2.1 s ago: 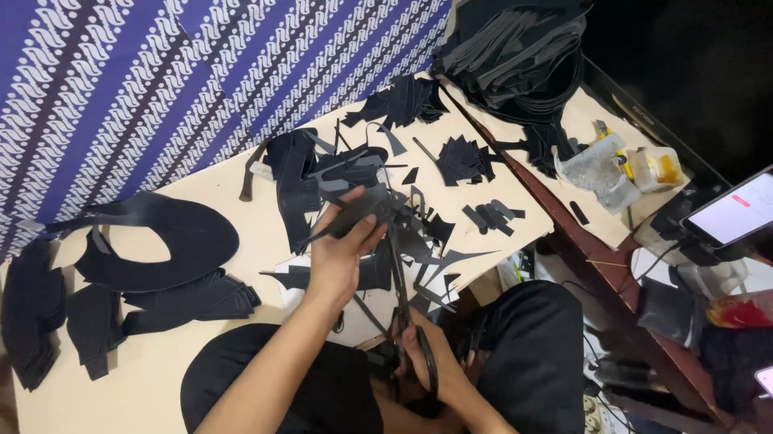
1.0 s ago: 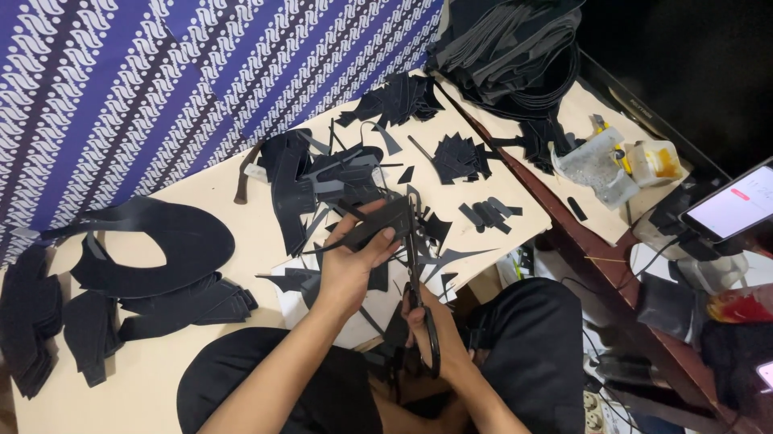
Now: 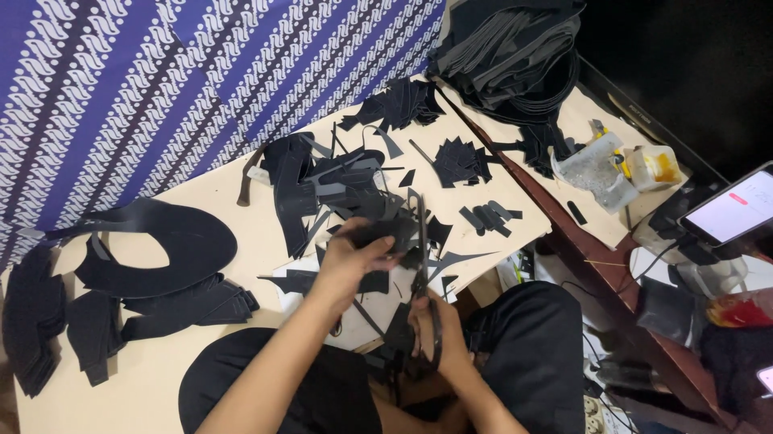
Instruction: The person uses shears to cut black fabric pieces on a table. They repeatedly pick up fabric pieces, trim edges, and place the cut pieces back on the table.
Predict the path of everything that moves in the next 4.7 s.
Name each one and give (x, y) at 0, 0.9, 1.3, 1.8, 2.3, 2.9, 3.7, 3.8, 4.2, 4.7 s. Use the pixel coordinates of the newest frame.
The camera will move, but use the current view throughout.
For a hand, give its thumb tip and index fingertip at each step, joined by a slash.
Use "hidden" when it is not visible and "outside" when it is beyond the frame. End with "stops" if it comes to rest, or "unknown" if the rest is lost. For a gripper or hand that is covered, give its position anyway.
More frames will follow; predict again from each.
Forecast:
large black shears: (424, 280) (403, 299) (409, 296) (412, 296) (413, 298) (417, 294) (425, 284) (440, 265) (461, 235) (459, 225)
black fabric piece: (389, 233) (379, 213) (391, 218) (391, 215) (396, 221) (399, 227) (399, 230) (399, 236) (400, 241) (398, 228)
left hand: (390, 242)/(377, 228) (375, 228)/(371, 200) (383, 233)/(380, 205) (386, 233)/(380, 206) (389, 236)/(384, 203) (396, 240)/(391, 208) (396, 247)/(393, 205) (384, 241)/(393, 230) (399, 243)/(385, 227) (396, 243)/(371, 213)
right hand: (416, 295)/(412, 313) (403, 328)/(395, 324) (409, 320)/(405, 326) (411, 324)/(409, 335) (401, 315)/(407, 335) (415, 315)/(416, 333) (422, 308)/(417, 319) (432, 286)/(426, 306) (416, 259)/(431, 254) (409, 249)/(427, 248)

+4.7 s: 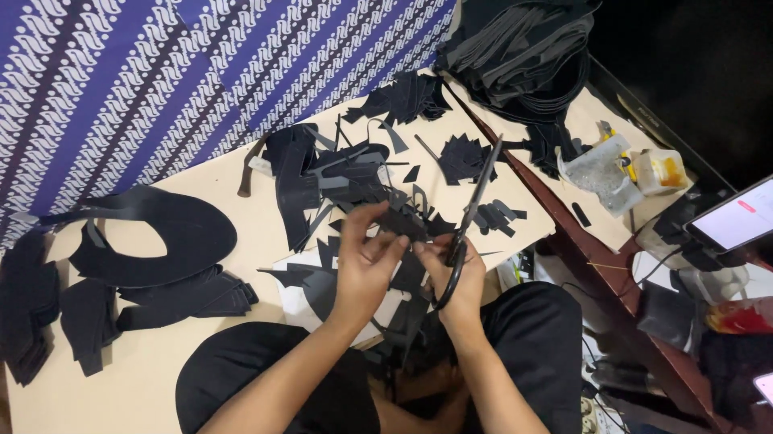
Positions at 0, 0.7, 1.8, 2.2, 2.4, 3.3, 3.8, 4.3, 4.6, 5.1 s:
large black shears: (466, 223) (407, 284) (407, 289) (420, 298) (415, 296) (417, 296) (420, 295) (425, 295) (425, 295) (442, 279)
black fabric piece: (405, 224) (386, 213) (386, 214) (385, 214) (393, 225) (396, 227) (398, 220) (405, 229) (405, 229) (400, 234)
left hand: (403, 240)/(378, 209) (381, 221)/(375, 202) (381, 222)/(375, 205) (386, 234)/(383, 205) (393, 246)/(396, 209) (396, 247)/(398, 213) (394, 232)/(392, 203) (406, 243)/(402, 211) (409, 241)/(405, 212) (404, 254)/(393, 223)
right hand: (415, 246)/(432, 246) (405, 309)/(394, 311) (406, 311)/(409, 325) (424, 327)/(407, 331) (423, 324)/(401, 326) (421, 319)/(396, 310) (421, 321)/(420, 342) (431, 318)/(416, 332) (425, 317)/(420, 336) (431, 294)/(426, 313)

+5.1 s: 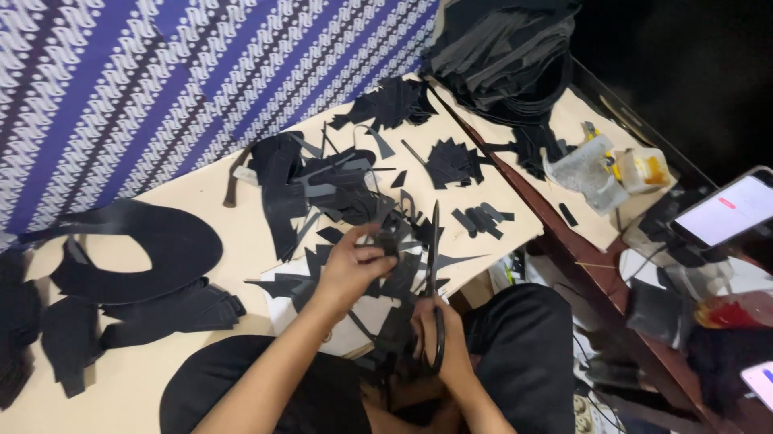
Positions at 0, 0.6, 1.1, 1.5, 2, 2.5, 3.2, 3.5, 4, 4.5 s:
large black shears: (432, 283) (505, 171) (466, 253) (461, 266) (443, 286) (409, 303) stops
black fabric piece: (388, 240) (461, 164) (449, 164) hidden hidden hidden hidden hidden hidden hidden
black fabric piece: hidden (399, 273) (399, 273) (399, 265) (383, 215) (380, 253) (381, 262) (380, 262) (382, 267) (383, 268)
left hand: (393, 260)/(381, 229) (342, 266)/(338, 255) (360, 292)/(359, 249) (404, 285)/(382, 261) (364, 224)/(370, 215) (383, 239)/(383, 251) (390, 246)/(392, 250) (390, 246)/(393, 252) (392, 252)/(390, 264) (394, 251)/(394, 258)
right hand: (421, 299)/(417, 318) (460, 178)/(477, 188) (435, 273)/(450, 284) (434, 289)/(450, 300) (436, 307)/(439, 323) (409, 334)/(391, 315) (416, 329)/(394, 320) (414, 329)/(394, 294) (417, 333)/(396, 294) (417, 332)/(411, 339)

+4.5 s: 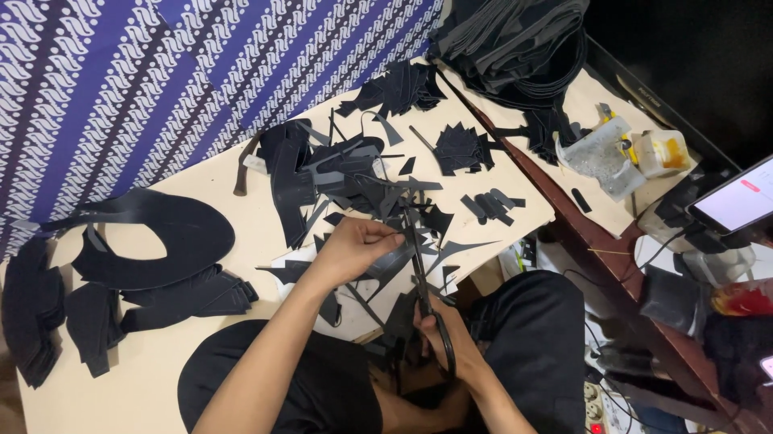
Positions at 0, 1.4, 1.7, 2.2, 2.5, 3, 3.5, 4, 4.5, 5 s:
large black shears: (422, 287) (456, 247) (511, 237) (421, 290) (417, 283) (420, 286) (421, 287) (422, 289) (427, 285) (429, 286)
black fabric piece: (391, 256) (401, 285) (441, 224) (386, 205) (397, 211) (398, 212) (400, 214) (399, 215) (409, 225) (411, 225)
left hand: (402, 238)/(402, 245) (422, 261)/(420, 254) (406, 234)/(407, 235) (386, 223)/(384, 193) (398, 233)/(397, 204) (399, 233)/(399, 207) (401, 234)/(400, 207) (402, 234)/(396, 198) (412, 239)/(409, 207) (413, 240)/(408, 209)
right hand: (426, 318)/(420, 326) (415, 294)/(427, 281) (450, 243)/(464, 246) (417, 314)/(400, 308) (420, 309)/(400, 308) (426, 312)/(400, 311) (422, 314)/(408, 318) (421, 314)/(427, 333) (435, 305)/(417, 321) (428, 307)/(426, 330)

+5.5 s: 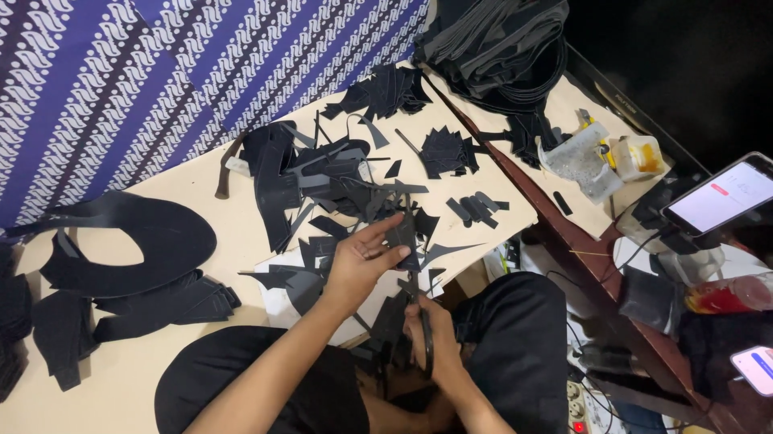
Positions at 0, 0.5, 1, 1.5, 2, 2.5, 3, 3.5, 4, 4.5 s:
large black shears: (413, 287) (412, 296) (399, 296) (402, 296) (405, 296) (419, 284) (475, 222) (400, 287) (407, 286) (410, 287)
black fabric piece: (403, 237) (367, 223) (359, 239) (359, 238) (362, 238) (371, 251) (416, 229) (383, 208) (389, 219) (389, 223)
left hand: (405, 250)/(400, 217) (368, 229)/(371, 219) (375, 245)/(368, 240) (378, 242)/(372, 242) (379, 243)/(376, 244) (390, 263)/(377, 262) (415, 246)/(409, 231) (379, 226)/(380, 213) (391, 237)/(388, 211) (393, 238)/(389, 213)
right hand: (411, 307)/(409, 322) (416, 323)/(390, 307) (404, 327)/(390, 324) (408, 327)/(408, 335) (409, 324)/(418, 339) (414, 298)/(414, 326) (420, 243)/(433, 241) (399, 317)/(387, 313) (410, 314)/(398, 319) (409, 312)/(404, 327)

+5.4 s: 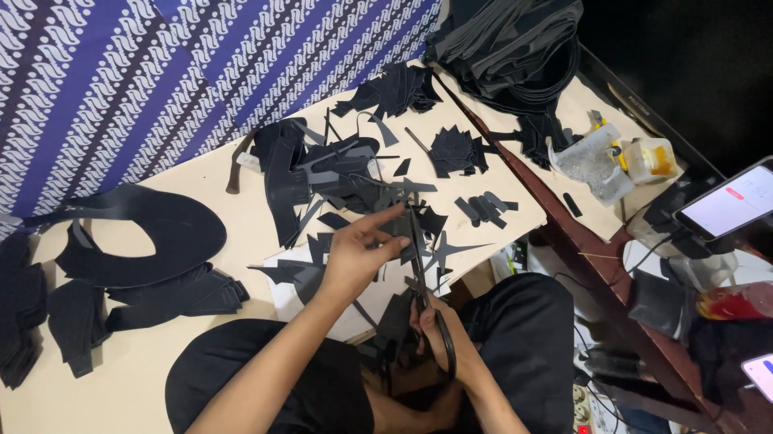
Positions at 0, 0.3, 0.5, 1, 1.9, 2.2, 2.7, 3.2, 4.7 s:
large black shears: (422, 285) (422, 286) (421, 284) (421, 286) (471, 223) (514, 144) (481, 247) (423, 297) (422, 291)
black fabric piece: (401, 227) (402, 226) (401, 226) (401, 228) (421, 253) (454, 152) (456, 149) hidden hidden
black fabric scrap: (395, 315) (395, 315) (395, 315) (395, 315) (395, 315) (395, 315) (407, 275) (389, 230) (392, 252)
left hand: (405, 240)/(401, 208) (406, 239)/(401, 208) (407, 239)/(401, 209) (407, 239)/(400, 212) (412, 254)/(404, 242) (389, 275)/(374, 275) (414, 295)/(405, 286) (385, 232)/(380, 240) (402, 233)/(405, 246)
right hand: (424, 309)/(411, 322) (420, 310)/(419, 328) (421, 310)/(420, 330) (418, 306)/(424, 332) (435, 255)/(447, 249) (467, 152)/(483, 159) (453, 261)/(464, 277) (421, 331)/(406, 320) (424, 318)/(427, 334)

